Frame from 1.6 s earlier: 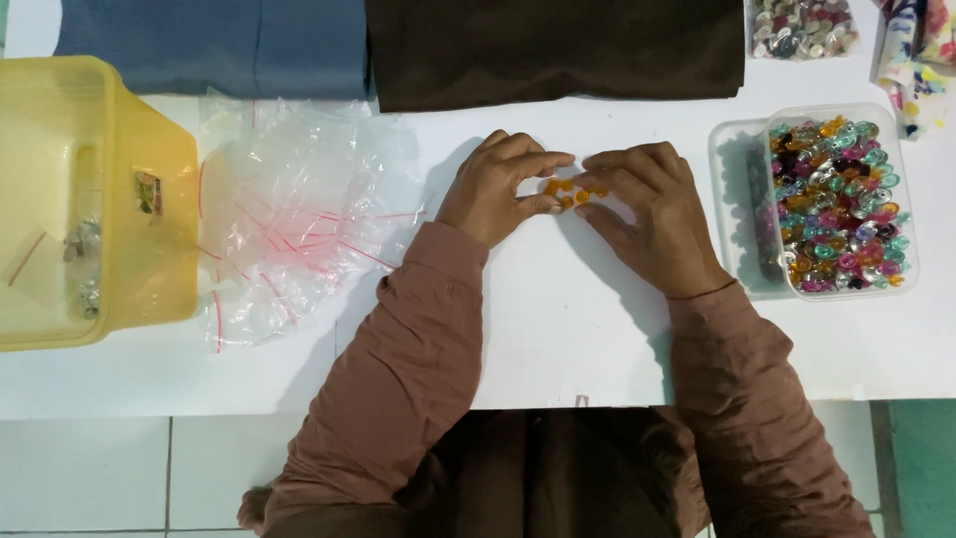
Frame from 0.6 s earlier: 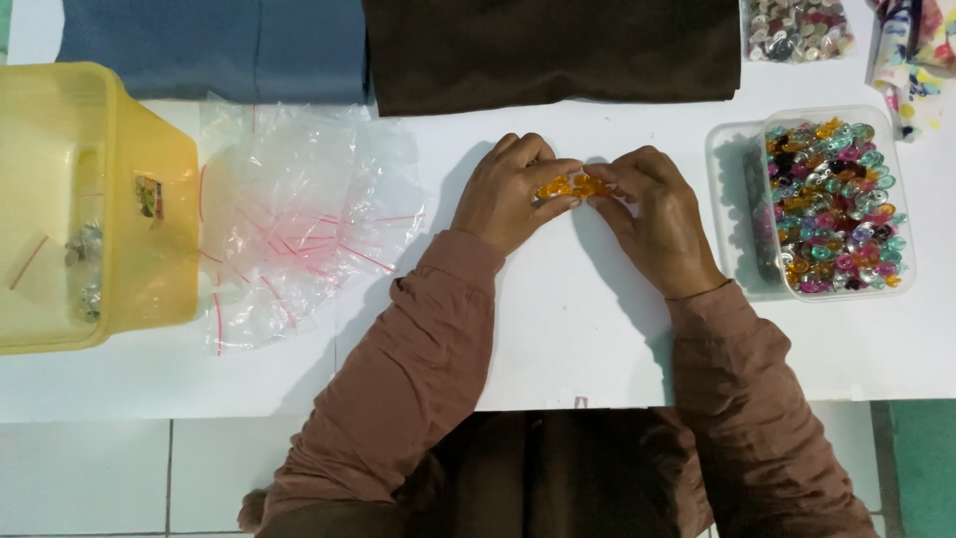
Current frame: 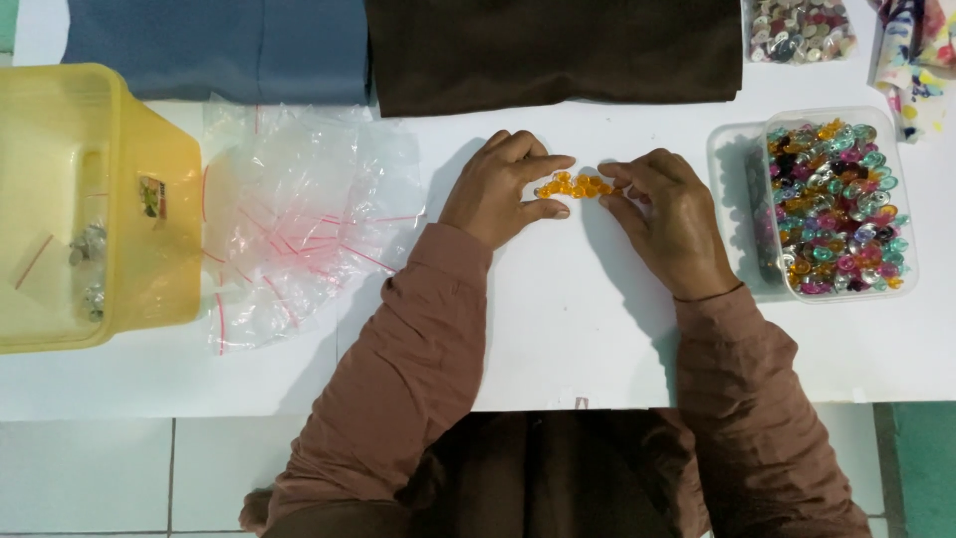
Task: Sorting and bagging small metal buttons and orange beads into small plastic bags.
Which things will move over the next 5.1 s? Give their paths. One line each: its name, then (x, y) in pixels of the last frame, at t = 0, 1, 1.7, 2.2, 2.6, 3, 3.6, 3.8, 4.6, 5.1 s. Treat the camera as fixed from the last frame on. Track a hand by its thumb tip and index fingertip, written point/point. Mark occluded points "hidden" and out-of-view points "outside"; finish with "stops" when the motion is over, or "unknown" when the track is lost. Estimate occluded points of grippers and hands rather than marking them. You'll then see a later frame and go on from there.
small clear zip bag with red seal: hidden hidden hidden hidden hidden hidden (233, 170) (273, 156) (478, 164) (516, 162)
single orange bead: (615, 190) (657, 205) hidden hidden hidden hidden hidden hidden hidden hidden
left hand: (563, 211)/(572, 164) (617, 220)/(633, 170) (732, 325)/(794, 285) (725, 328)/(750, 287) (529, 241)/(518, 171) (248, 211)/(184, 159) (284, 205)/(159, 159) (269, 217)/(131, 170) (502, 135)/(474, 82) (519, 140)/(525, 134)
right hand: (609, 197)/(607, 169) (646, 205)/(639, 186) (873, 257)/(864, 234) (827, 213)/(807, 198) (565, 214)/(558, 196) (322, 192)/(285, 165) (243, 152)/(233, 153) (310, 144)/(309, 146) (526, 153)/(514, 141) (548, 133)/(548, 128)

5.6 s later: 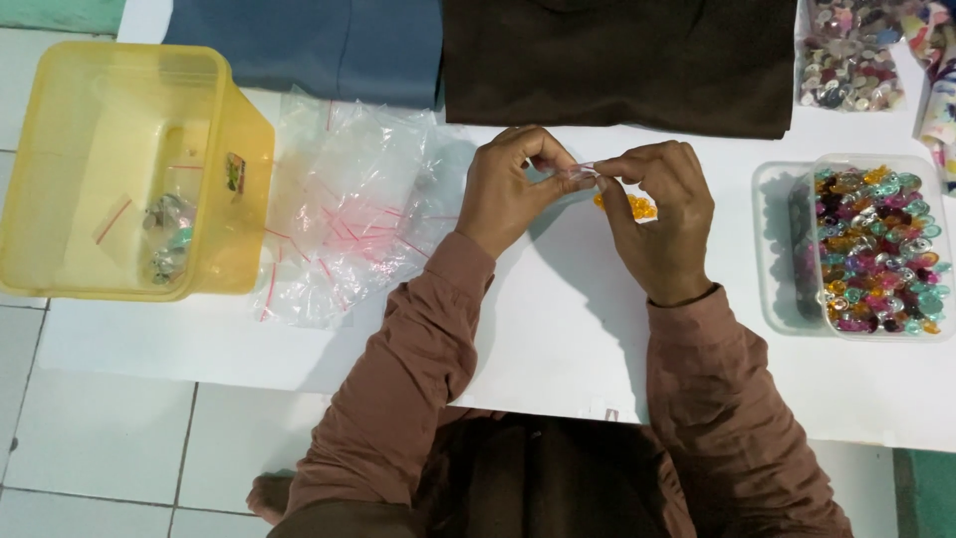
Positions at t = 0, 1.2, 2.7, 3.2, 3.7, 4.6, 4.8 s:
small clear zip bag with red seal: (583, 179) (570, 182) (591, 192) (597, 194) (594, 189) (584, 179) (587, 181)
bunch of orange beads: (630, 206) (630, 206) (630, 206) (630, 206) (630, 206) (597, 181) (597, 184)
left hand: (592, 178)/(575, 173) (592, 205)/(593, 166) (608, 216)/(612, 177) (616, 220)/(618, 179) (611, 216)/(613, 175) (606, 207)/(603, 163) (605, 209)/(604, 166)
right hand: (607, 170)/(599, 167) (586, 201)/(575, 195) (653, 211)/(637, 204) (653, 180)/(638, 174) (634, 250)/(621, 248) (613, 219)/(598, 204) (621, 216)/(603, 209)

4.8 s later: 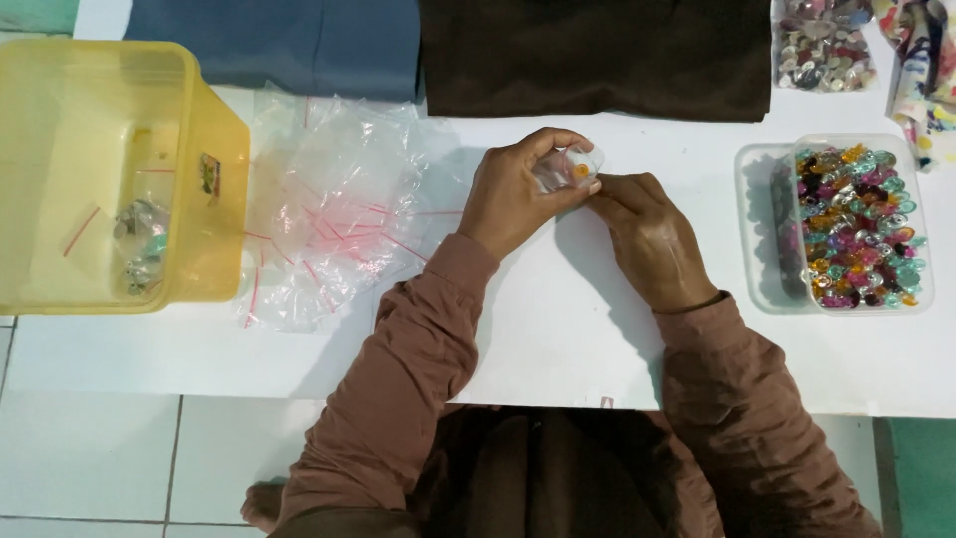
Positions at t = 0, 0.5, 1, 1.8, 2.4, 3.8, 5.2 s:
small clear zip bag with red seal: (569, 169) (575, 172) (582, 179) (567, 168) (571, 178) (611, 172) (617, 170)
bunch of orange beads: (580, 172) (587, 176) (595, 183) hidden hidden (599, 196) (604, 191)
left hand: (588, 196)/(586, 152) (591, 199)/(592, 156) (600, 205)/(599, 163) (599, 190)/(588, 148) (588, 199)/(587, 151) (617, 226)/(613, 178) (595, 153)/(583, 118)
right hand: (605, 203)/(587, 196) (625, 186)/(619, 172) (598, 164)/(602, 150) (600, 195)/(591, 192) (574, 183)/(604, 169) (644, 143)/(643, 153) (636, 150)/(639, 154)

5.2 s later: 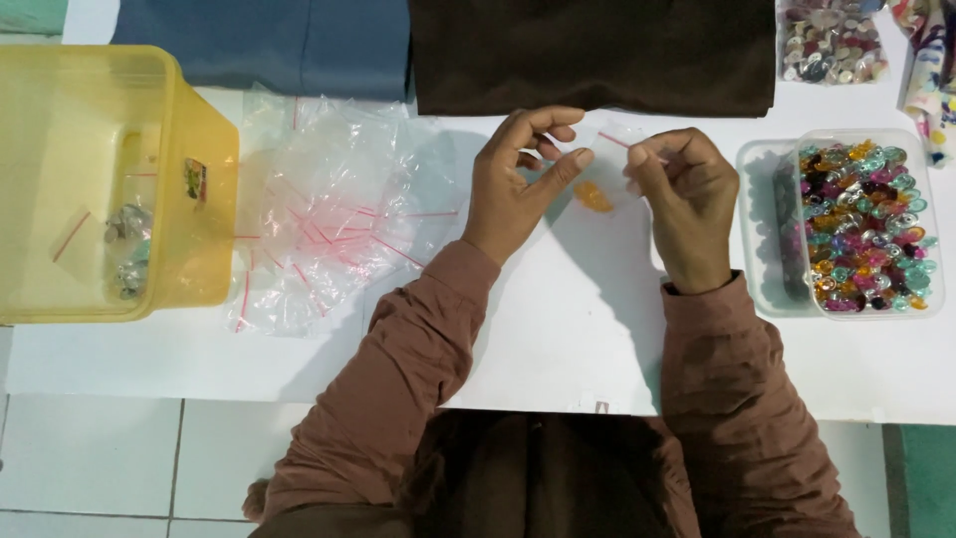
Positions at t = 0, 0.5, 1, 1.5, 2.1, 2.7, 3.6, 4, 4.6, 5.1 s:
small clear zip bag with red seal: (612, 170) (597, 169) (597, 181) (595, 183) (597, 181) (595, 181) (623, 143) (598, 161) (594, 178) (607, 155)
left hand: (588, 155)/(576, 118) (592, 156)/(607, 143) (591, 154)/(600, 145) (594, 161)/(589, 157) (594, 160)/(593, 154) (591, 160)/(590, 159) (613, 190)/(608, 138) (584, 153)/(605, 147) (590, 154)/(596, 159) (582, 158)/(574, 116)
right hand: (632, 150)/(636, 154) (651, 141)/(633, 137) (613, 153)/(618, 156) (612, 155)/(618, 159) (618, 154)/(620, 162) (614, 156)/(615, 158) (645, 146)/(641, 143) (659, 139)/(657, 130) (625, 152)/(627, 156) (647, 138)/(649, 145)

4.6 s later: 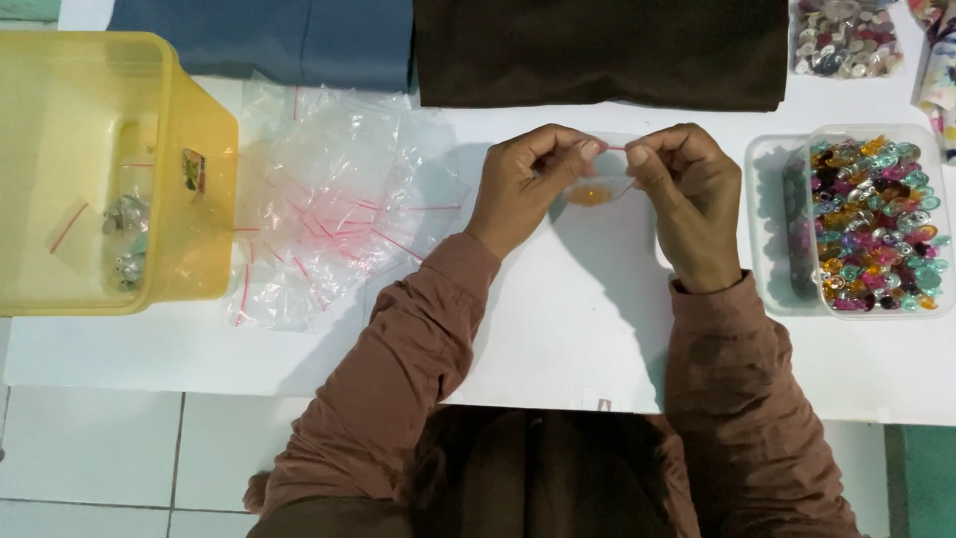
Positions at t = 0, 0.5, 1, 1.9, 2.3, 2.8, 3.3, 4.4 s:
small clear zip bag with red seal: (600, 172) (615, 148) (578, 152) (595, 169) (587, 130) (578, 131) (600, 133) (594, 178)
bunch of orange beads: (590, 194) (602, 177) (583, 127) (601, 155) (608, 136) (587, 159) (603, 166) (579, 194)
left hand: (597, 147)/(603, 152) (589, 151)/(582, 107) (569, 133)/(563, 76) (602, 190)/(594, 119) (582, 153)/(570, 96) (572, 139)/(561, 85) (597, 169)/(590, 124) (604, 156)/(604, 146)
right hand: (633, 145)/(634, 149) (657, 131)/(658, 138) (594, 178)/(594, 178) (629, 145)/(634, 138) (628, 152)/(646, 117) (600, 180)/(608, 170) (619, 154)/(621, 154) (609, 161)/(614, 155)

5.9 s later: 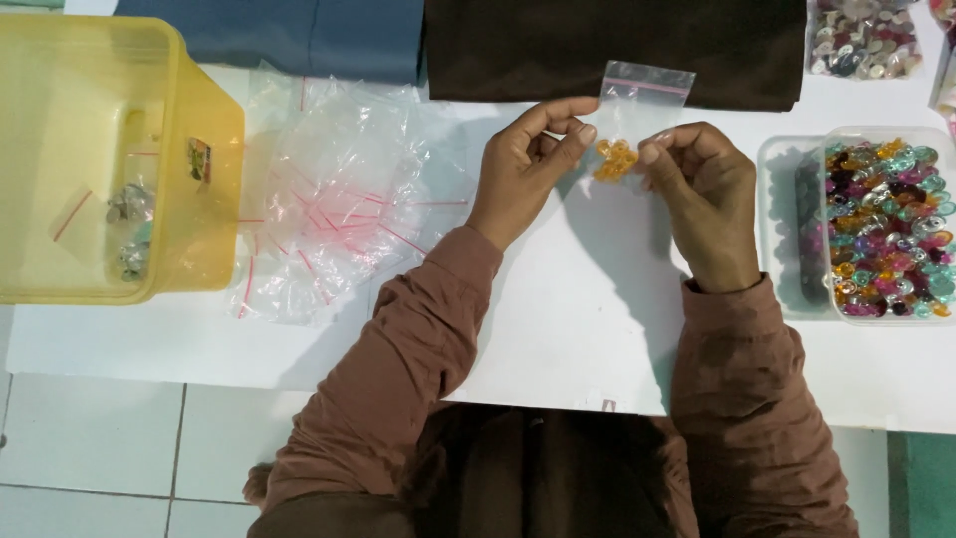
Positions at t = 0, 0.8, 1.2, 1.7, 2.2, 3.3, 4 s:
small clear zip bag with red seal: (636, 123) (632, 109) (636, 119) (624, 117) (632, 125) (545, 166) (37, 221)
bunch of orange beads: (614, 160) (620, 151) (619, 163) (612, 159) (612, 168) (524, 208) (52, 241)
left hand: (589, 132)/(593, 109) (593, 153)/(600, 117) (612, 166)/(607, 122) (611, 161)/(604, 121) (615, 166)/(612, 130) (534, 136)/(540, 116) (88, 156)/outside
right hand: (642, 147)/(651, 149) (663, 134)/(682, 109) (622, 156)/(632, 142) (616, 161)/(623, 151) (629, 151)/(632, 147) (553, 192)/(555, 184) (75, 204)/(19, 158)

